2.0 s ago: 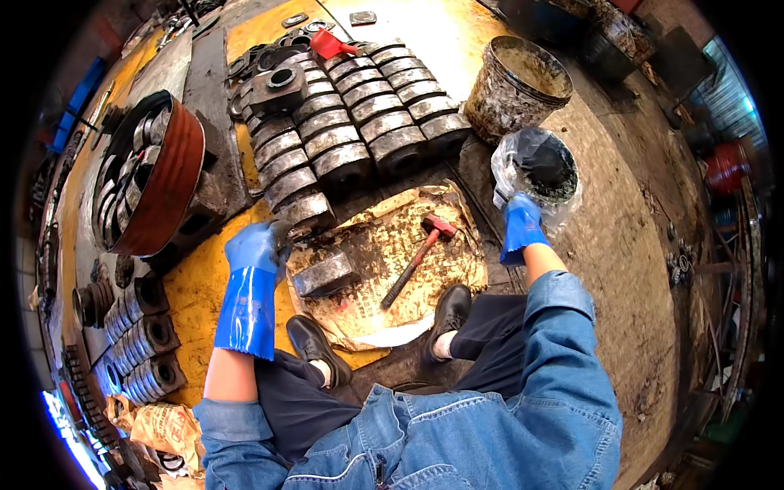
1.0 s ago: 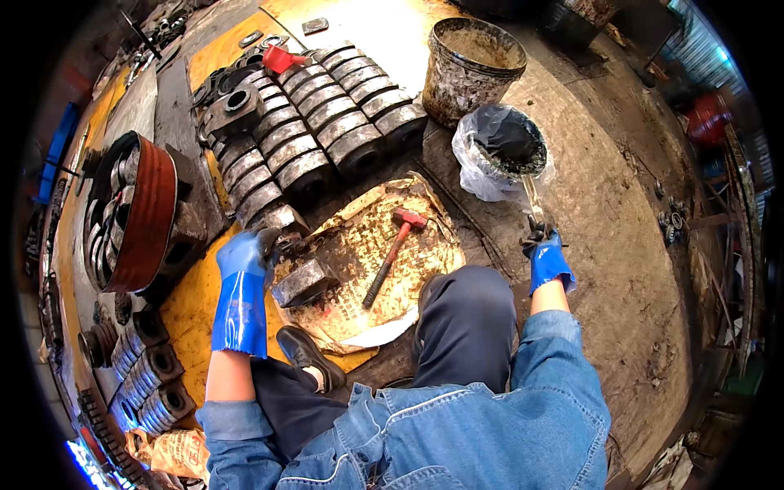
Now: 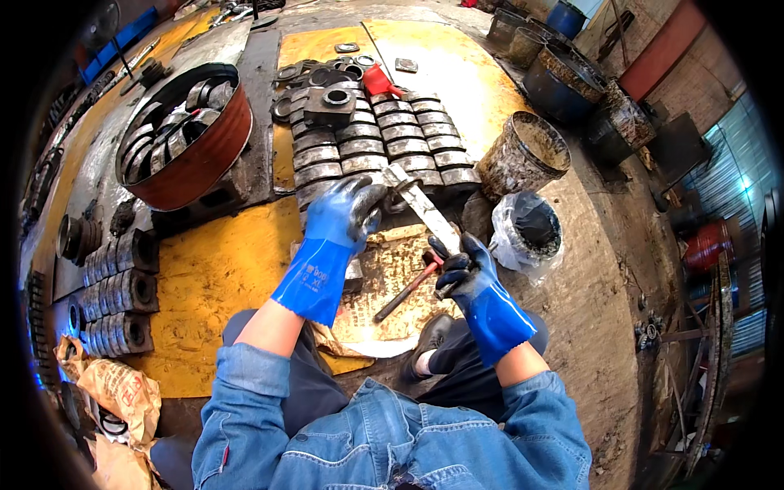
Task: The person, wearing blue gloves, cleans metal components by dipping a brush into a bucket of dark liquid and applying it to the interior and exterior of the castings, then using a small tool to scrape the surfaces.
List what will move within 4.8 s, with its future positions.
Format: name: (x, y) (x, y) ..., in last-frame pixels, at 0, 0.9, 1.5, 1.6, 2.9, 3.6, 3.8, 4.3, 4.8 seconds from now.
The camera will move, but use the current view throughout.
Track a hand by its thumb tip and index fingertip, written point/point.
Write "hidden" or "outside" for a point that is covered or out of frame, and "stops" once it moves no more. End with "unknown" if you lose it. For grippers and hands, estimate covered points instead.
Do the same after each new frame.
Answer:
flat metal scraper with steel rod: (431, 218) (422, 237) (401, 271) (399, 270) (389, 255) (342, 260) (337, 262) (376, 244) (401, 262)
square metal bearing housing: (353, 272) (353, 272) (353, 272) (353, 272) (353, 272) (315, 284) (320, 279) (342, 253) (331, 273)
left hand: (370, 208)/(382, 187) (344, 210)/(338, 206) (317, 245)/(316, 254) (314, 245)/(316, 255) (312, 290)/(330, 295) (348, 277)/(353, 281) (352, 274)/(356, 276) (344, 252)/(349, 261) (344, 268)/(346, 264)
right hand: (467, 231)/(435, 237) (453, 239)/(437, 244) (404, 275)/(407, 282) (402, 276)/(406, 282) (387, 264)/(389, 265) (348, 264)/(349, 266) (354, 257)/(357, 260) (378, 252)/(378, 261) (403, 268)/(403, 264)

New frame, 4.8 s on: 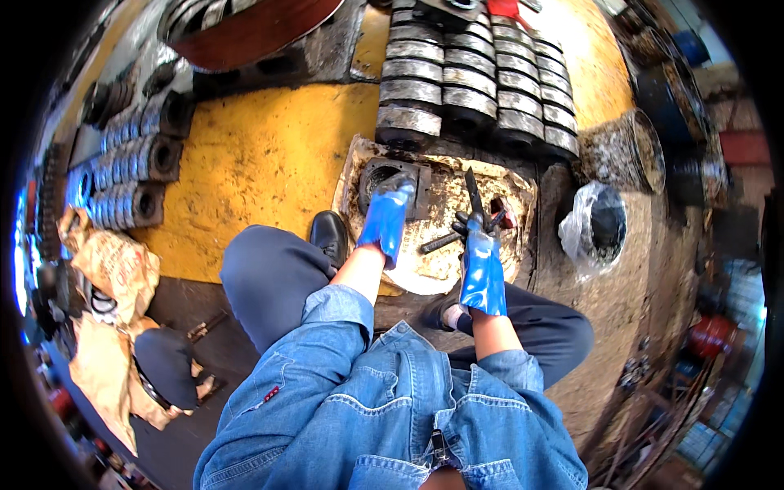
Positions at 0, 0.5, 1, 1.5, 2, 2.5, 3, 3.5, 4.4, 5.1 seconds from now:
flat metal scraper with steel rod: (474, 202) (457, 173) (399, 128) (343, 164) (339, 175) (342, 173) (350, 167) (346, 163) stops
thin wire hook with loop handle: hidden hidden hidden hidden hidden (497, 230) (496, 224) (526, 206) (446, 206) (430, 200)
left hand: (410, 185)/(412, 180) (439, 189)/(451, 189) (371, 116)/(377, 135) (337, 162)/(323, 166) (336, 178)/(322, 177) (346, 170)/(333, 170) (340, 168)/(334, 168) (340, 159)/(335, 159) stops
right hand: (475, 210)/(474, 204) (438, 197)/(449, 189) (514, 196)/(517, 190) (500, 253)/(524, 241) (516, 232)/(515, 234) (514, 239)/(513, 246) (516, 240)/(512, 240) (527, 222)/(531, 220) (465, 222)/(456, 223) (456, 216)/(448, 217)

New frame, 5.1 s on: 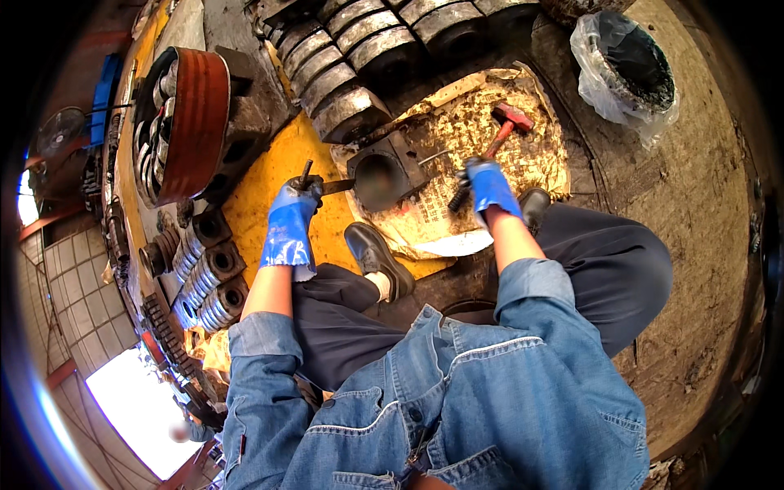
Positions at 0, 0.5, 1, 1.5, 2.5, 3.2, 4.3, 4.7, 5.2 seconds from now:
thin wire hook with loop handle: (439, 156) (449, 152) (441, 154) (462, 130) (442, 132) (441, 135) (422, 146) (437, 140) (547, 151)
right hand: (475, 155)/(469, 159) (487, 152)/(477, 158) (467, 164)/(465, 167) (497, 143)/(496, 149) (477, 136)/(467, 142) (462, 155)/(456, 157) (451, 155)/(448, 156) (465, 149)/(462, 151) (557, 152)/(549, 155)

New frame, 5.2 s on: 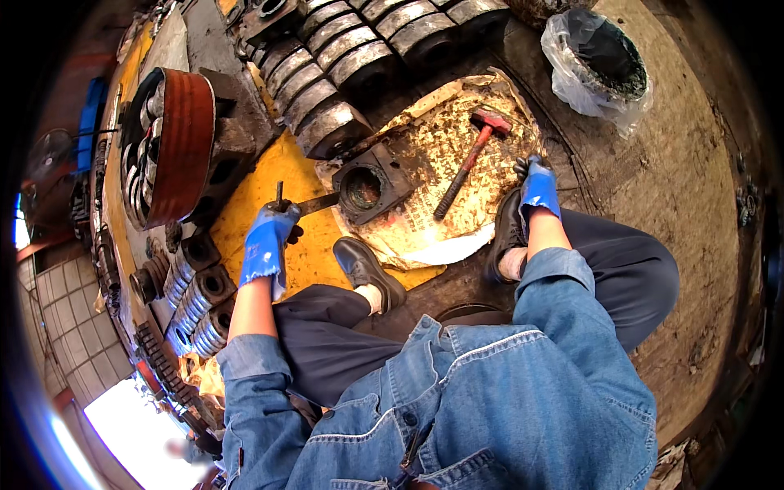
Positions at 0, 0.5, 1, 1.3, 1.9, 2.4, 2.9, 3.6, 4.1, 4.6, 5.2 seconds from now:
flat metal scraper with steel rod: (309, 206) (318, 174) (413, 98) (438, 160) (432, 189) (423, 177) (419, 172) (417, 177) (421, 168) (406, 148) (389, 153)
left hand: (296, 206)/(295, 212) (325, 196)/(323, 182) (326, 203)/(323, 210) (342, 210)/(341, 220) (338, 217)/(345, 226) (339, 216)/(342, 227) stops
right hand: (528, 152)/(522, 156) (367, 206)/(353, 175) (435, 105)/(429, 103) (450, 167)/(457, 173) (438, 208)/(429, 204) (439, 198)/(438, 197) (432, 191)/(429, 188) (423, 196)/(422, 192) (437, 184)/(440, 184) (427, 163)/(426, 160) (417, 161)/(410, 155)

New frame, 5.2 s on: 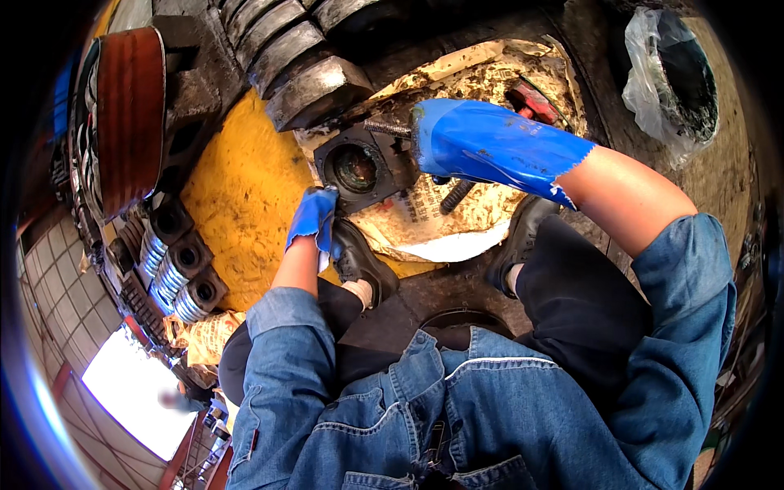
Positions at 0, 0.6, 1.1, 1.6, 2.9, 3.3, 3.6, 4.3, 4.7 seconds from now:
flat metal scraper with steel rod: (402, 137) (413, 130) (428, 178) (457, 142) (649, 163) (410, 211) (416, 203) (415, 186) (400, 172)
left hand: (332, 185)/(332, 195) (332, 185)/(327, 191) (333, 186)/(326, 191) (331, 184)/(333, 193) (192, 232)/(213, 201) (198, 191)/(196, 175) (204, 192)/(199, 171) (215, 189)/(210, 178) (217, 194)/(210, 178)
right hand: (441, 156)/(431, 144) (444, 161)/(433, 143) (455, 190)/(442, 172) (469, 145)/(457, 134) (663, 248)/(643, 209) (438, 247)/(436, 225) (430, 247)/(437, 219) (436, 228)/(436, 203) (422, 203)/(423, 182)

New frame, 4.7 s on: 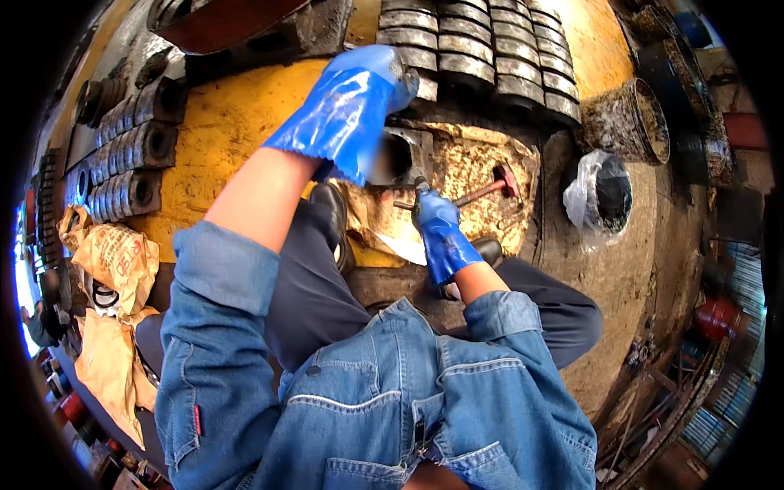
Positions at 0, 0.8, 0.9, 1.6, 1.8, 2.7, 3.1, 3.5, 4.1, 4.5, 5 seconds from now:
flat metal scraper with steel rod: (419, 175) (425, 152) (422, 175) (433, 203) (419, 199) (368, 183) (378, 174) (374, 179) (433, 169) (423, 152) (588, 193)
left hand: (406, 80)/(392, 71) (396, 87)/(383, 77) (386, 89)/(374, 78) (395, 80)/(382, 75) (386, 79)/(372, 69) (362, 81)/(350, 74) (364, 75)/(350, 71) (365, 79)/(349, 76) (377, 83)/(361, 78) (387, 86)/(370, 80) (368, 95)/(353, 96)
right hand: (423, 202)/(427, 190) (424, 184)/(428, 178) (422, 201)/(425, 193) (446, 229)/(442, 207) (435, 230)/(437, 214) (376, 204)/(382, 193) (381, 206)/(395, 190) (379, 206)/(388, 193) (455, 199)/(446, 179) (442, 177)/(429, 157) (594, 205)/(587, 199)

